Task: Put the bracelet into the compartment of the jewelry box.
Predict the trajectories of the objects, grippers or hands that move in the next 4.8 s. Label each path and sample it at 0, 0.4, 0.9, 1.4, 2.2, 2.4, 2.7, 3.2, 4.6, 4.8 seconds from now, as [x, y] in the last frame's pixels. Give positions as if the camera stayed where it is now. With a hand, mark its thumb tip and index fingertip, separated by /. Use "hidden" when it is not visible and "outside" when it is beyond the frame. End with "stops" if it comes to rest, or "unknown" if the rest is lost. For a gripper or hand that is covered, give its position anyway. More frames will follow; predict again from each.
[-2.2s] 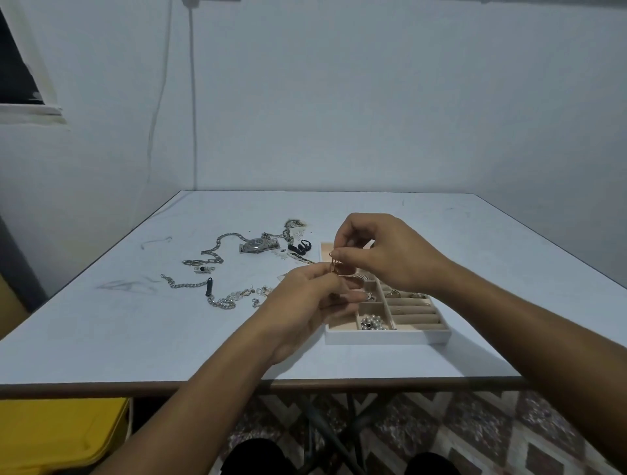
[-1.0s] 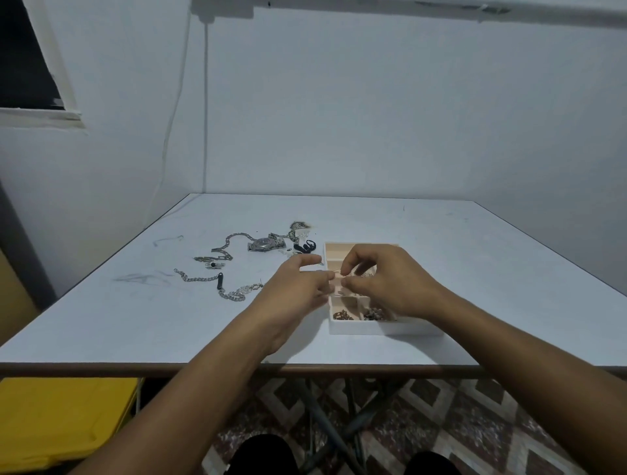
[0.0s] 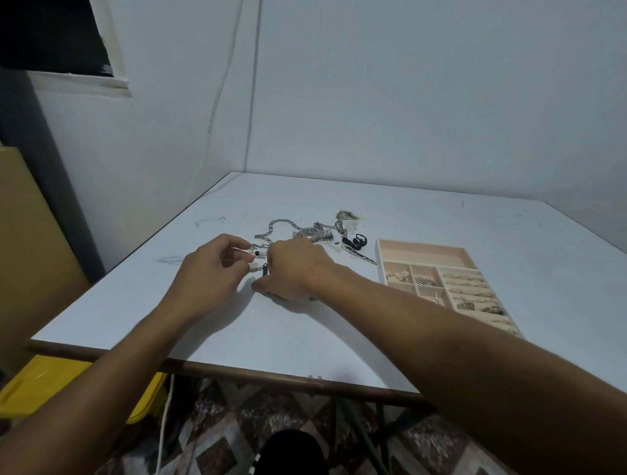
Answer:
silver chain bracelet with black plate: [265, 269] [257, 270] [259, 271] [257, 266] [260, 241] [266, 237] [276, 228] [285, 212] [357, 252] [370, 261]
left hand: [245, 260]/[252, 247] [241, 257]/[250, 243] [243, 257]/[255, 241] [239, 250]/[249, 240] [231, 210]/[269, 234] [240, 210]/[281, 234] [251, 210]/[294, 236] [261, 213]/[307, 234] [343, 228]/[379, 250] [354, 230]/[388, 258]
right hand: [253, 279]/[273, 269] [270, 265]/[277, 261] [276, 270]/[279, 270] [270, 254]/[269, 260] [270, 215]/[267, 223] [274, 205]/[270, 215] [280, 188]/[274, 199] [293, 169]/[287, 177] [376, 224]/[364, 223] [385, 236]/[376, 237]

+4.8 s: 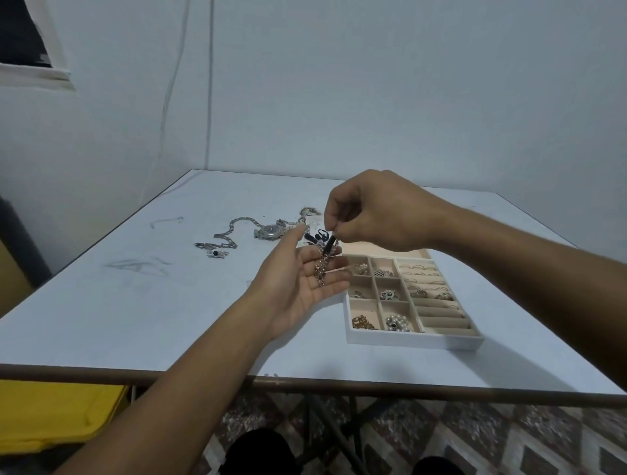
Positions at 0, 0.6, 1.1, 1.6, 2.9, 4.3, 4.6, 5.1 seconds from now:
silver chain bracelet with black plate: [325, 256] [356, 266] [375, 278] [367, 299] [369, 318] stops
ornate metal link bracelet: [280, 282] [280, 282] [280, 282] [280, 282] [280, 282] [292, 262] [294, 254] [316, 256]
left hand: [308, 225]/[344, 253] [360, 250]/[377, 271] [365, 237]/[397, 274] [359, 245]/[393, 277] [261, 243]/[271, 255] [267, 224]/[281, 233] [276, 218]/[300, 239] [302, 222]/[321, 241]
right hand: [338, 231]/[328, 232] [369, 241]/[360, 240] [391, 262]/[386, 258] [387, 281]/[378, 277] [339, 284]/[334, 275] [291, 251]/[288, 256] [299, 243]/[293, 248] [326, 243]/[322, 248]

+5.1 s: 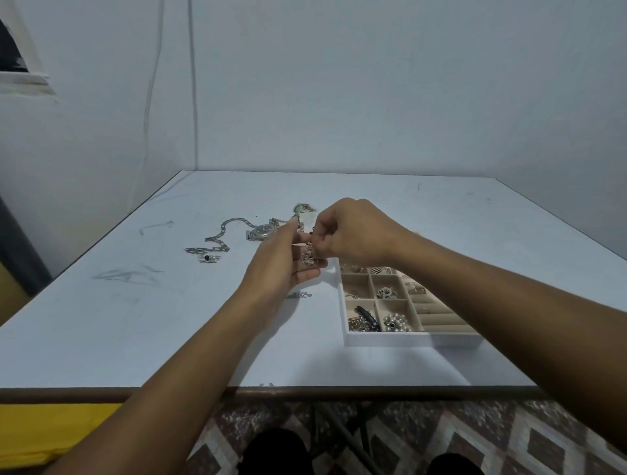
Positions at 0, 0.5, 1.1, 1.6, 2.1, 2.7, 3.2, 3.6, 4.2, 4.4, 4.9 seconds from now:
ornate metal link bracelet: [311, 257] [345, 260] [382, 271] [391, 287] [388, 294] stops
thin gold charm bracelet: [254, 288] [254, 288] [254, 288] [254, 288] [254, 288] [254, 288] [252, 282] [285, 268] [349, 254] [370, 252] [406, 263]
left hand: [293, 222]/[314, 240] [331, 224]/[347, 244] [377, 231]/[384, 253] [392, 234]/[391, 251] [324, 229]/[335, 238] [219, 239]/[236, 248] [235, 239]/[247, 248] [267, 220]/[289, 243] [340, 213]/[361, 241] [364, 214]/[382, 240] [398, 224]/[415, 250]
right hand: [319, 243]/[315, 248] [356, 253]/[353, 255] [396, 265]/[395, 269] [402, 277]/[405, 281] [373, 268]/[372, 265] [265, 274]/[255, 271] [270, 262]/[263, 272] [290, 244]/[285, 248] [356, 225]/[350, 231] [375, 224]/[372, 230] [411, 240]/[410, 244]

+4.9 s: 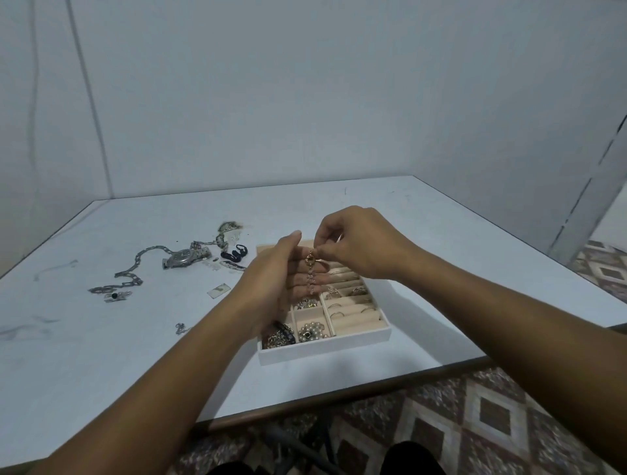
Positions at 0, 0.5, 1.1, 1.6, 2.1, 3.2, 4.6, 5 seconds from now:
thin bracelet with black charm: [116, 296] [116, 296] [116, 296] [116, 296] [116, 296] [106, 278] [253, 267] [269, 276]
left hand: [302, 234]/[323, 256] [299, 247]/[316, 270] [285, 262]/[287, 256] [165, 278]/[173, 274] [79, 295]/[89, 295] [62, 247]/[105, 262] [236, 225]/[272, 255] [254, 233]/[288, 264]
right hand: [317, 248]/[316, 252] [306, 262]/[313, 265] [307, 261]/[313, 263] [202, 282]/[198, 276] [121, 297]/[125, 287] [102, 263]/[103, 267] [252, 243]/[256, 246] [270, 253]/[272, 255]

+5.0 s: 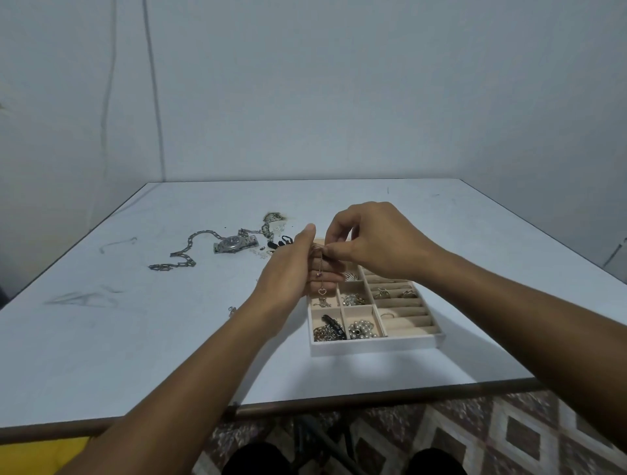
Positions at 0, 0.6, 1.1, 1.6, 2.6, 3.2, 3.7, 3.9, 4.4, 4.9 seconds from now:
thin bracelet with black charm: [321, 269] [323, 280] [324, 303] stops
black looped jewelry piece: [281, 243] [281, 243] [281, 243] [281, 243] [273, 245] [328, 228] [371, 253] stops
left hand: [312, 226]/[342, 260] [325, 248]/[342, 270] [324, 246]/[337, 272] [263, 240]/[279, 253] [255, 229]/[266, 244] [308, 256]/[310, 245] [306, 264]/[308, 267] [307, 265]/[310, 263] [308, 264]/[306, 269] [309, 259]/[306, 248]
right hand: [327, 247]/[329, 250] [331, 268]/[335, 271] [332, 269]/[337, 273] [305, 262]/[303, 263] [279, 251]/[276, 250] [334, 234]/[332, 228] [382, 248]/[376, 254] [385, 250]/[376, 256] [397, 252]/[391, 263] [377, 244]/[360, 234]

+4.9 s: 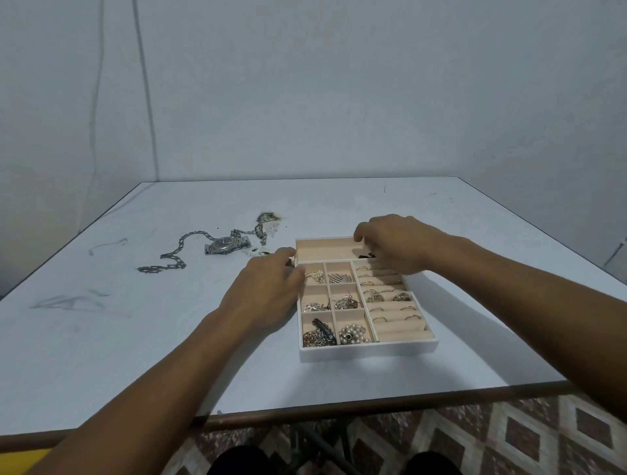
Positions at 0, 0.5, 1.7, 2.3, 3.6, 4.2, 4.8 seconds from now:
thin silver bracelet with purple charm: [229, 314] [229, 314] [232, 293] [237, 272] [307, 264] [318, 271] [316, 276]
left hand: [300, 261]/[298, 249] [244, 264]/[255, 267] [210, 236]/[250, 265] [227, 226]/[269, 255] [301, 222]/[334, 261] [318, 241]/[333, 276] [320, 249]/[331, 279]
right hand: [371, 245]/[353, 235] [287, 265]/[280, 263] [244, 258]/[244, 268] [257, 240]/[253, 244] [324, 244]/[321, 249] [323, 258]/[322, 265] [326, 268]/[326, 271]

